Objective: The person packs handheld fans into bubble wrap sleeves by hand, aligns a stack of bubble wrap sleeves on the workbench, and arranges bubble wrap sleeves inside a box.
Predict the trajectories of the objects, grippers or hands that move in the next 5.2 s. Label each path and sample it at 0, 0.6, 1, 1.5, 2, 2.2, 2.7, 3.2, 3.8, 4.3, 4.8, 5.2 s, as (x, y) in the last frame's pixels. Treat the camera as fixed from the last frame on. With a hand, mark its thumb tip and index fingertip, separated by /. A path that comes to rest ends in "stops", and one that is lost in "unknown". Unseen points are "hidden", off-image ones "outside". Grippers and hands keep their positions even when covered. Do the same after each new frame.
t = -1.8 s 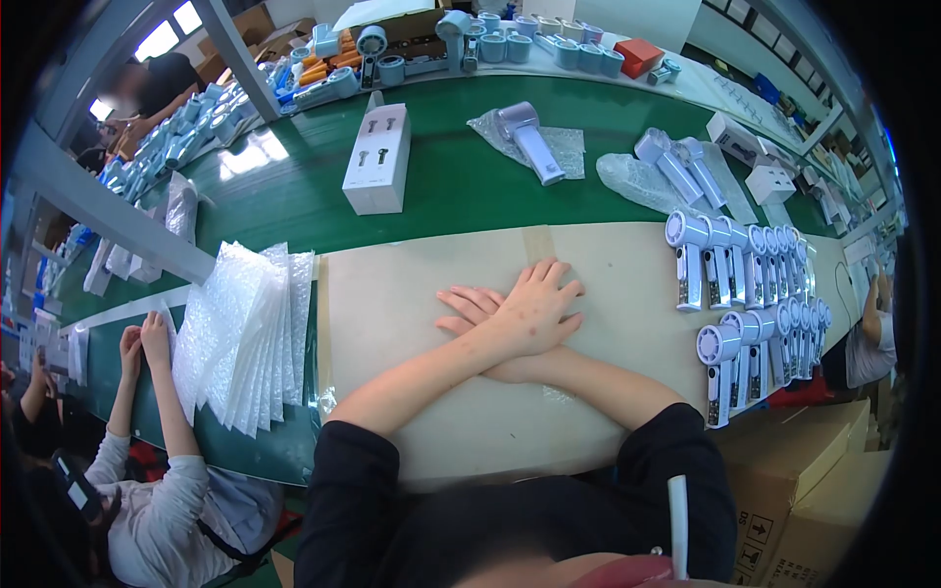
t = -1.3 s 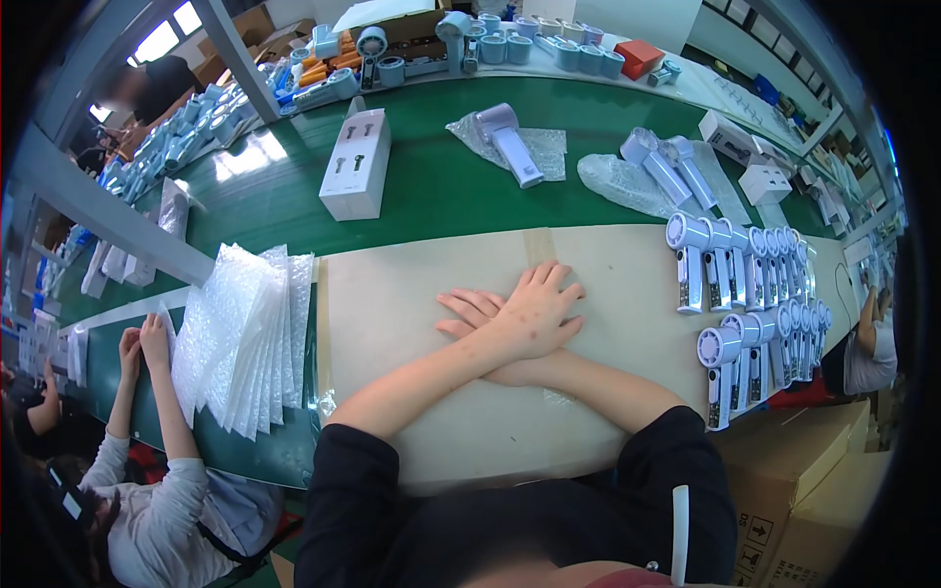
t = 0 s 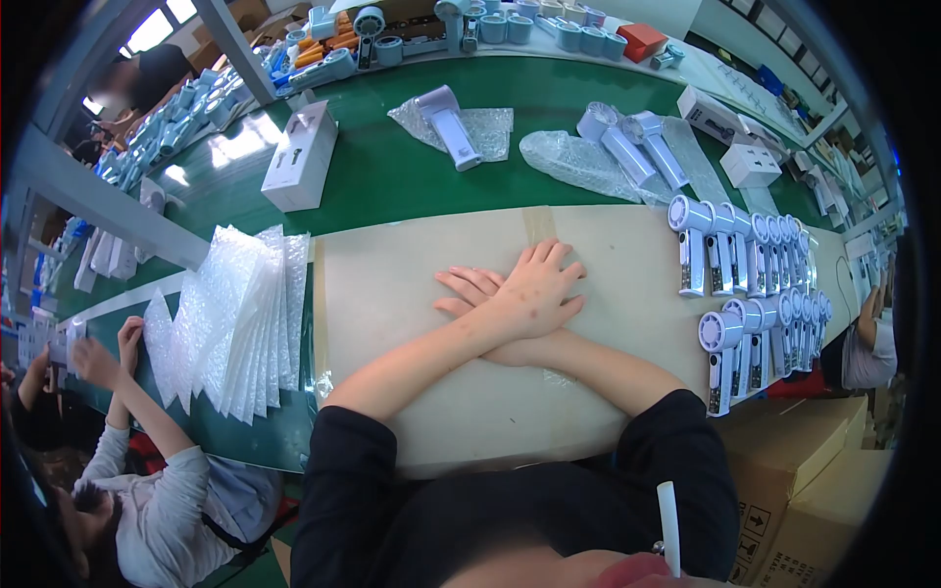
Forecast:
lavender handheld fan: (615, 143) (615, 143) (611, 141) (574, 108) (589, 277) (385, 160) (113, 503) (290, 246) (580, 213) (579, 201) (567, 221) (505, 267)
bubble wrap sleeve: (573, 163) (573, 163) (569, 164) (546, 273) (534, 313) (534, 313) (531, 274) (516, 273) (538, 298) (499, 249) (460, 248) (405, 256)
right hand: (463, 330)/(441, 298) (498, 280)/(494, 251) (616, 176)/(635, 166) (618, 159)/(582, 168) (539, 246)/(497, 262) (533, 239)/(497, 272) (532, 259)/(509, 273) (536, 254)/(511, 267) (596, 201)/(533, 252) (593, 207)/(625, 180) (574, 274)/(556, 237) (534, 290)/(527, 253)

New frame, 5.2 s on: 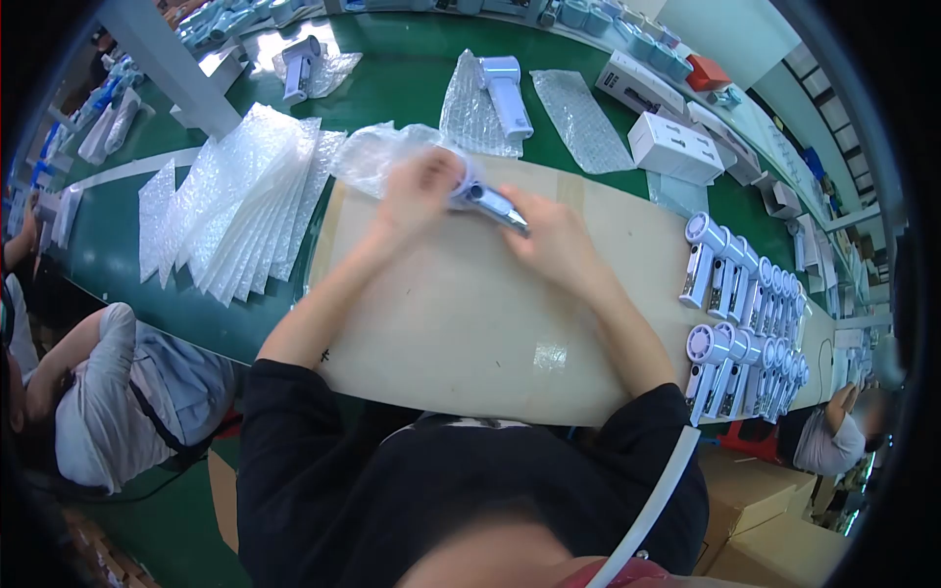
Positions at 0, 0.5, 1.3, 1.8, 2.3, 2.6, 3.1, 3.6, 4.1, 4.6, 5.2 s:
lavender handheld fan: (478, 194) (368, 87) (349, 59) stops
lavender handheld fan: (506, 94) (506, 94) (396, 94) (258, 51) (384, 80) (606, 128) (591, 152) (532, 251) (450, 279) (342, 226) (374, 66)
bubble wrap sleeve: (390, 162) (366, 73) (349, 59) stops
bubble wrap sleeve: (475, 109) (475, 109) (415, 133) (471, 202) (484, 201) (487, 229) (464, 204) (428, 213) (379, 228) (323, 182) (373, 62)
bubble wrap sleeve: (581, 121) (581, 121) (581, 121) (581, 121) (581, 121) (581, 121) (581, 121) (581, 121) (581, 121) (581, 121) (427, 204)
left hand: (454, 169)/(457, 175) (398, 178)/(375, 162) (398, 151)/(377, 133) (191, 96)/(211, 48) (332, 65)/(334, 41) (560, 137)/(525, 64) (468, 285)/(477, 264) (453, 260)/(450, 254) (448, 237)/(448, 236) (492, 130)/(501, 133) (420, 258)/(429, 240)
right hand: (504, 229)/(507, 193) (367, 87)/(365, 83) (434, 151)/(440, 96) (461, 260)/(464, 212) (481, 240)/(491, 206) (576, 164)/(503, 181) (532, 204)/(578, 168) (540, 257)/(512, 222) (492, 292)/(490, 251) (500, 174)/(430, 191) (363, 69)/(374, 47)

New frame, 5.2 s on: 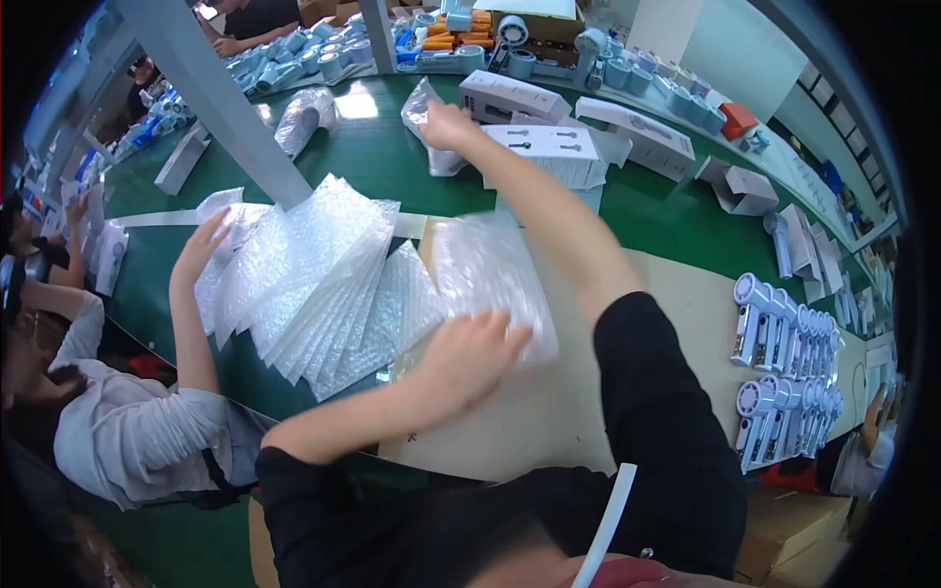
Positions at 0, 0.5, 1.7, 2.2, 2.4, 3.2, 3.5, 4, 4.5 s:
lavender handheld fan: (438, 129) (384, 107) stops
bubble wrap sleeve: (435, 125) (384, 107) stops
bubble wrap sleeve: (493, 282) (514, 342) (318, 207) (267, 218) (313, 211) hidden hidden hidden hidden
bubble wrap sleeve: (585, 198) (542, 187) (329, 183) (271, 193) (316, 191) hidden hidden hidden hidden
bubble wrap sleeve: (394, 316) (394, 316) (394, 316) (397, 337) (432, 362) (452, 168) (379, 202) (459, 242) hidden
white product box: (547, 154) (585, 135) (671, 210) stops
stack of bubble wrap sleeves: (316, 279) (316, 279) (322, 287) (334, 274) (344, 275) (385, 306) (405, 302) (436, 283) (478, 304)
left hand: (503, 348)/(510, 328) (511, 194)/(477, 164) (243, 221)/(260, 173) (236, 241)/(232, 195) (290, 249)/(283, 200) (357, 251)/(359, 242) (317, 221)/(368, 217) (451, 201)/(452, 210) (637, 255)/(516, 187)
right hand: (417, 131)/(426, 107) (577, 127)/(545, 81) (613, 268)/(576, 222) (451, 357)/(447, 347) (509, 371)/(501, 364) (484, 26)/(515, 14) (497, 181)/(496, 190) (559, 266)/(557, 259) (636, 343)/(623, 264)

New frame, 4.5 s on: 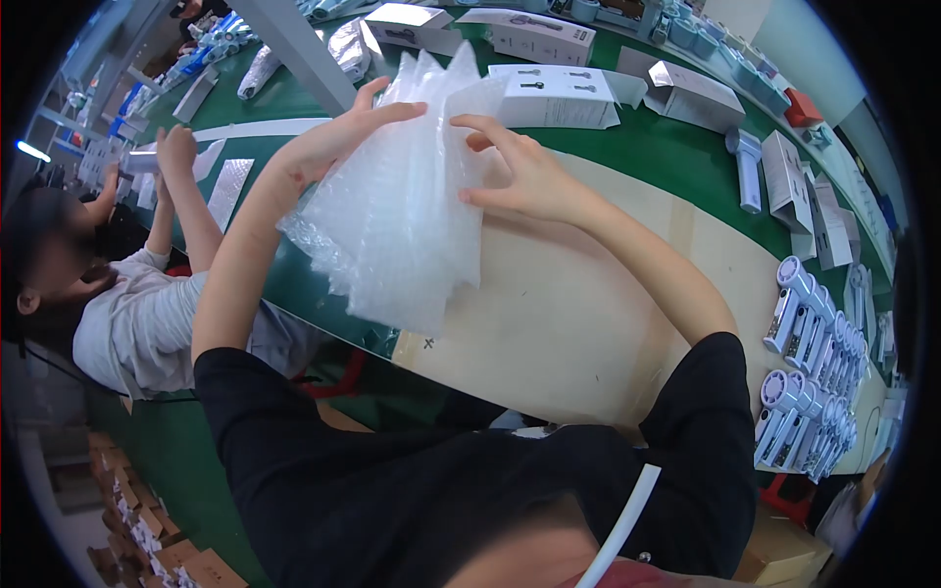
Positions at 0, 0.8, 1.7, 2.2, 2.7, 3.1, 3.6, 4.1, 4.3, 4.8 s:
stack of bubble wrap sleeves: (400, 191) (510, 183) (553, 234) (606, 168) (608, 226) (610, 254) (594, 253) (608, 255) (610, 257) (668, 268)
left hand: (418, 103)/(385, 88) (530, 138)/(493, 106) (606, 207)/(563, 171) (618, 293)/(542, 142) (728, 225)/(661, 163) (656, 219)/(576, 161) (711, 282)/(609, 178) (715, 268)/(623, 190) (717, 274)/(630, 196) (629, 263)/(645, 130)
right hand: (470, 197)/(456, 128) (551, 147)/(541, 132) (614, 206)/(603, 186) (661, 326)/(721, 188) (769, 287)/(705, 200) (736, 258)/(684, 237) (746, 295)/(717, 217) (731, 274)/(713, 214) (727, 287)/(718, 214) (767, 304)/(740, 255)

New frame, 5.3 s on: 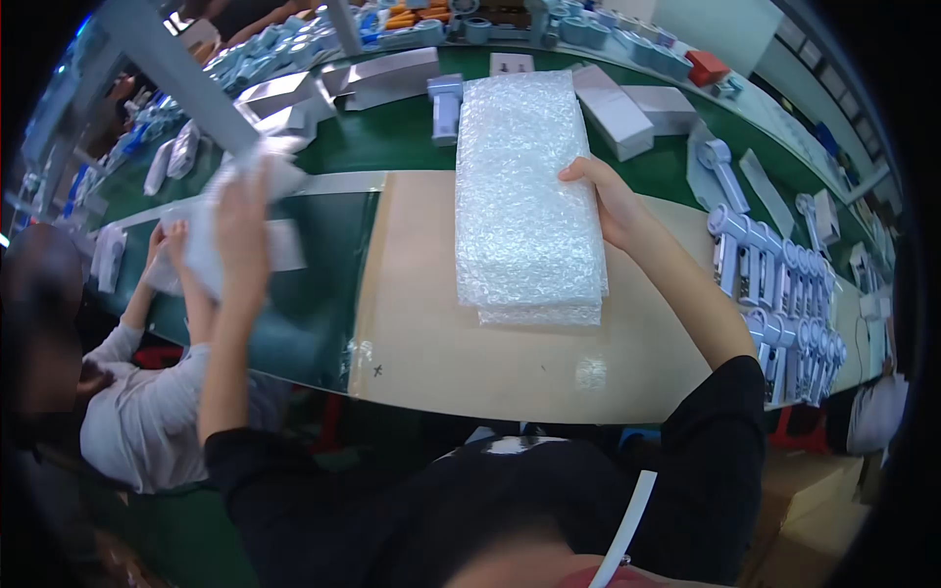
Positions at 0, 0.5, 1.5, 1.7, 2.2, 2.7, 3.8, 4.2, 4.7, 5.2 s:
stack of bubble wrap sleeves: (526, 198) (608, 212) (586, 165) (576, 164) (590, 237) (693, 235) outside outside outside outside
smaller stack of bubble wrap sleeves: (243, 220) (316, 256) (329, 250) stops
left hand: (250, 212)/(262, 155) (348, 236)/(339, 174) (546, 129)/(537, 104) (543, 129)/(520, 108) (511, 277)/(491, 188) (633, 218)/(632, 189) outside outside outside outside
right hand: (564, 172)/(545, 160) (647, 216)/(637, 174) (679, 296)/(650, 178) (633, 279)/(631, 196) (641, 281)/(675, 201) (711, 300)/(764, 263) unknown

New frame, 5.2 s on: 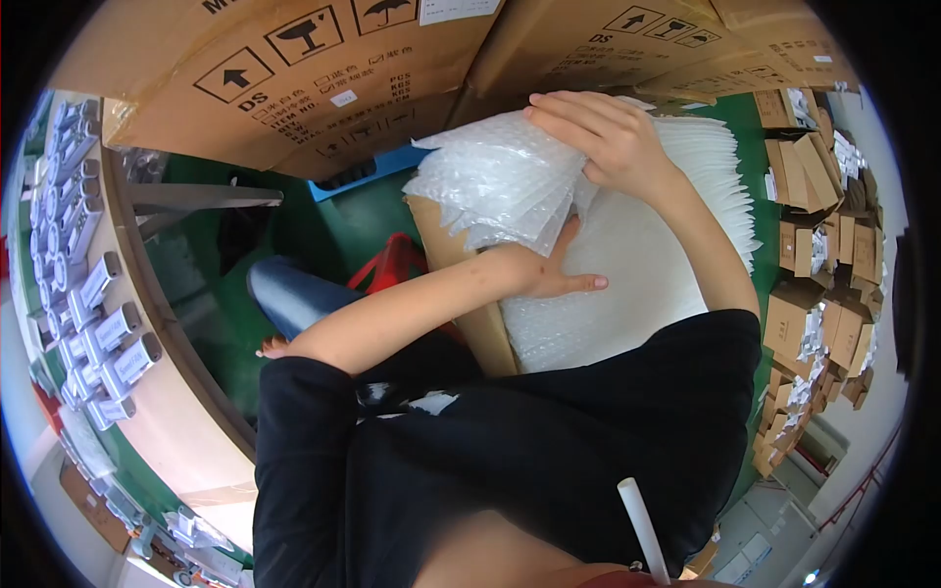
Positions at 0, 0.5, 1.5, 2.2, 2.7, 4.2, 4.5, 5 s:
stack of bubble wrap sleeves: (503, 176) (520, 210) (524, 184) (516, 174) (510, 164) (508, 151) (517, 144) (543, 135)
left hand: (598, 285)/(576, 212) (600, 300)/(612, 237) (534, 275)/(522, 229) (265, 465)/(238, 451) (221, 469)/(208, 453) (216, 443)/(211, 431) (250, 407)/(253, 393) (510, 170)/(528, 128)
right hand: (587, 134)/(538, 115) (582, 195)/(556, 187) (559, 213)/(537, 175) (585, 222)/(589, 187) (570, 235)/(574, 188) (531, 225)/(516, 185) (529, 213)/(512, 190) (567, 258)/(548, 232)

